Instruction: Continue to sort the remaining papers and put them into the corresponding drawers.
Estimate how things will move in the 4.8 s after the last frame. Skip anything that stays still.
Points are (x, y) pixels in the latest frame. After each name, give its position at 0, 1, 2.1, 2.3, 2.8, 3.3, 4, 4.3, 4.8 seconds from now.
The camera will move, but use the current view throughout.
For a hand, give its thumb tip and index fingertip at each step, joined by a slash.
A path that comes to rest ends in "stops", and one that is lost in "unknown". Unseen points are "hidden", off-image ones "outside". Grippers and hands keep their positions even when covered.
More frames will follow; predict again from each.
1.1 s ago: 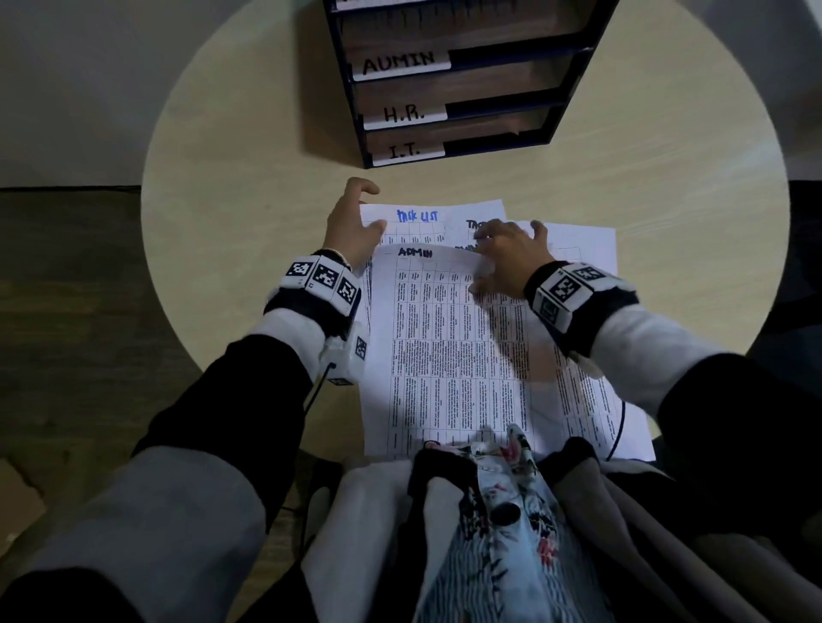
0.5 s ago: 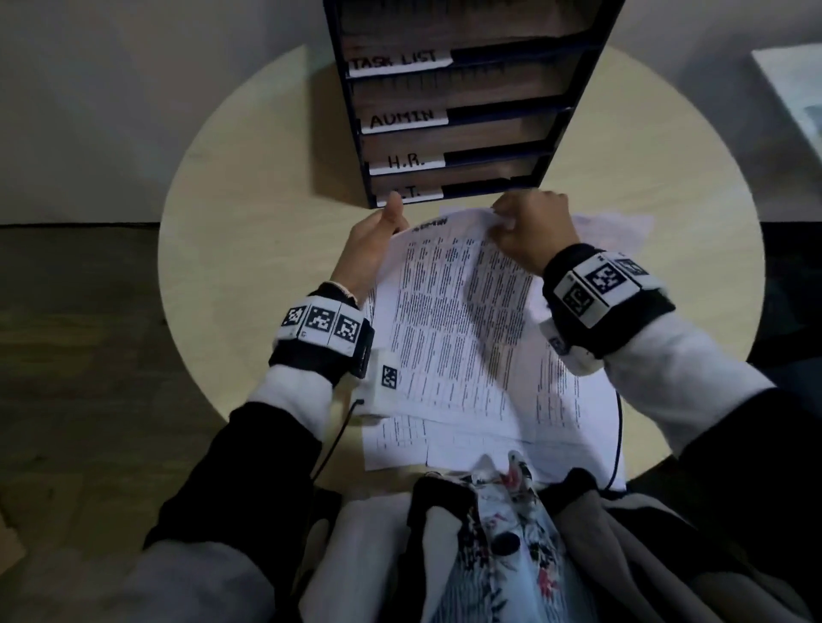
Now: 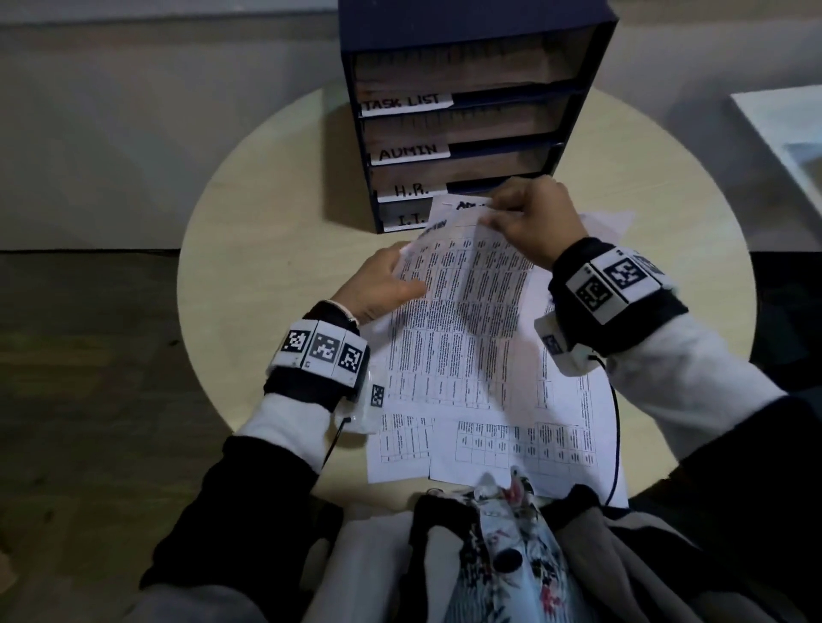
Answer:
stack of printed papers marked ADMIN: (480, 315) (491, 202) (499, 210) (503, 239) (472, 213) (471, 147) hidden hidden hidden
stack of printed papers marked TASK LIST: (495, 443) (495, 443) (495, 443) (495, 443) (495, 443) (495, 443) (495, 443) (495, 443) (475, 354)
left hand: (432, 285)/(437, 262) (440, 172)/(403, 160) (430, 222)/(403, 219) (428, 240)/(427, 238) (395, 191)/(381, 193) (400, 161)/(389, 174) (402, 160)/(396, 162) (399, 169)/(397, 162) (398, 293)/(367, 259)
right hand: (476, 208)/(481, 208) (567, 177)/(615, 166) (563, 205)/(578, 189) (594, 202)/(608, 212) (542, 277)/(540, 265) (544, 179)/(540, 161) (477, 150)/(477, 153) (471, 157)/(473, 139) (475, 293)/(474, 268)

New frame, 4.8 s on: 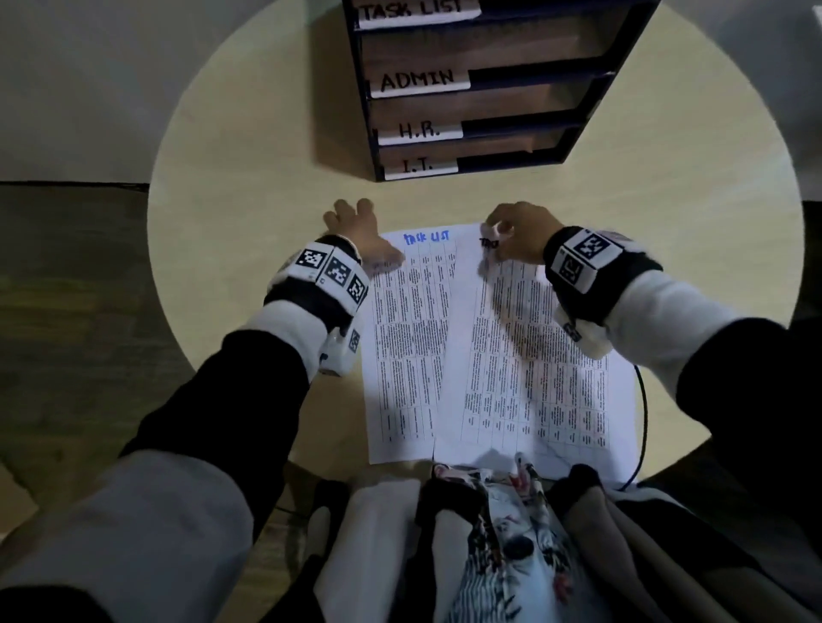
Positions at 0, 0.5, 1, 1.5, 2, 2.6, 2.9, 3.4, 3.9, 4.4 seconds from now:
stack of printed papers marked TASK LIST: (495, 349) (499, 369) (485, 325) (551, 271) (559, 340) (488, 147) (494, 84) outside outside outside
left hand: (402, 257)/(366, 213) (405, 265)/(404, 259) (487, 238)/(455, 218) (445, 135)/(445, 126) (428, 162)/(416, 135) (386, 93)/(379, 105) (397, 38)/(397, 55) outside (454, 33)/(421, 14) (467, 62)/(418, 24)
right hand: (489, 258)/(489, 228) (476, 286)/(471, 268) (475, 201)/(490, 179) (614, 180)/(646, 142) (638, 163)/(683, 150) (606, 180)/(610, 170) (611, 211)/(614, 189) (620, 13)/outside outside outside/(590, 27)

